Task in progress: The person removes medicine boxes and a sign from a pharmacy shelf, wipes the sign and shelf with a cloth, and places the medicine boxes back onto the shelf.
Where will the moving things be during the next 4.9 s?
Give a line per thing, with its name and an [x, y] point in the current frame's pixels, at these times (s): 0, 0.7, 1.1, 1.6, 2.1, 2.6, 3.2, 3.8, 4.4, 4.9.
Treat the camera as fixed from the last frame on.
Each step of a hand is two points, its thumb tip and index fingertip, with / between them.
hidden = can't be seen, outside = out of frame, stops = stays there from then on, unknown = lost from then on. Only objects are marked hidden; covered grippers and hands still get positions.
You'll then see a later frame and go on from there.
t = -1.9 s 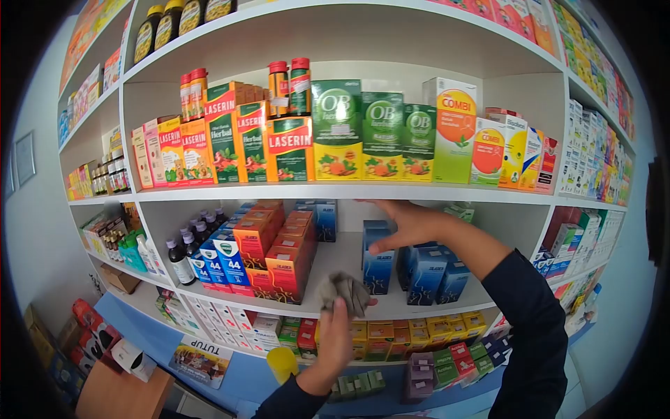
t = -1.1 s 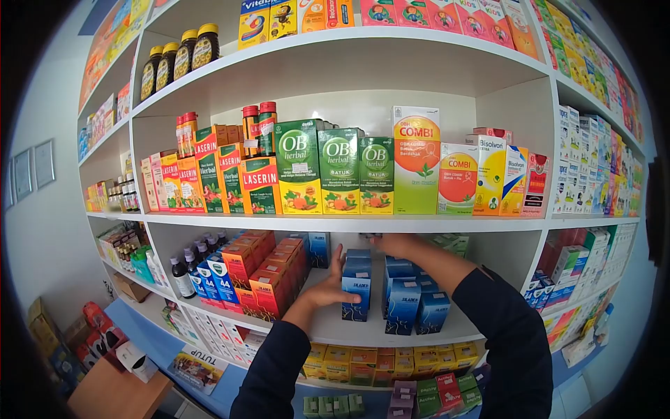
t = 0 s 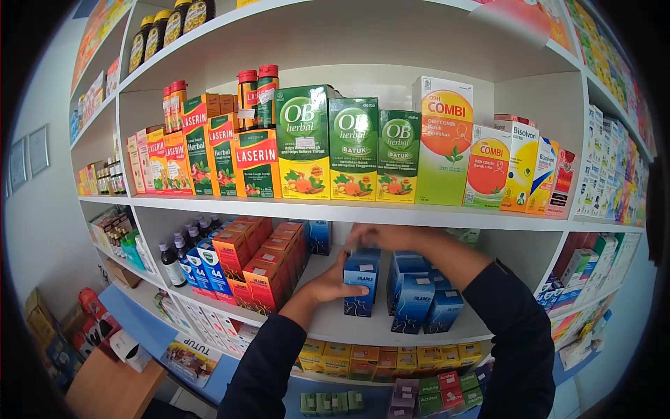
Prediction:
grey cleaning cloth: hidden hidden hidden hidden hidden [449, 332] [433, 353] [441, 360] [439, 344] [382, 301]
bunch of blue Siladex boxes: [360, 283] [360, 280] [360, 282] [361, 281] [362, 276] [393, 236] [398, 233] stops
blue Siladex medicine box: [320, 237] [320, 237] [320, 237] [320, 237] [320, 237] [320, 237] [325, 245] [346, 236] [372, 225] [344, 301]
left hand: [367, 291]/[355, 246] [367, 291]/[354, 246] [367, 292]/[352, 244] [367, 292]/[354, 245] [369, 285]/[354, 240] [400, 248]/[378, 220] [361, 219]/[356, 203] unknown
right hand: [364, 234]/[362, 235] [380, 247]/[371, 250] [387, 255]/[380, 265] [377, 243]/[371, 247] [404, 239]/[396, 239] [460, 331]/[449, 328] [449, 346]/[434, 346] [458, 358]/[442, 357] [456, 343]/[441, 338] [385, 321]/[365, 302]

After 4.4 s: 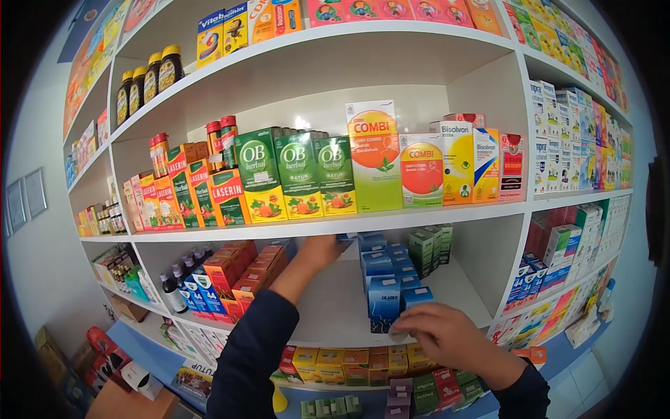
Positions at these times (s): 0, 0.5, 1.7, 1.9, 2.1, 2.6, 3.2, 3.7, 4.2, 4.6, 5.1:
grey cleaning cloth: [400, 334] [333, 297] [346, 337] [374, 354] [447, 362] [508, 358] [438, 396] outside hidden hidden outside
blue Siladex medicine box: [344, 239] [314, 307] [312, 294] [327, 260] [340, 252] hidden hidden hidden hidden hidden hidden
left hand: [347, 241]/[346, 213] [310, 317]/[278, 291] [315, 304]/[279, 281] [332, 262]/[307, 238] [344, 237]/[332, 224] [360, 232]/[358, 227] [268, 318]/[264, 301] unknown
right hand: [417, 333]/[401, 328] [340, 315]/[318, 298] [357, 356]/[342, 339] [386, 369]/[368, 356] [452, 374]/[438, 368] [512, 360]/[508, 356] [445, 395]/[439, 390] outside unknown

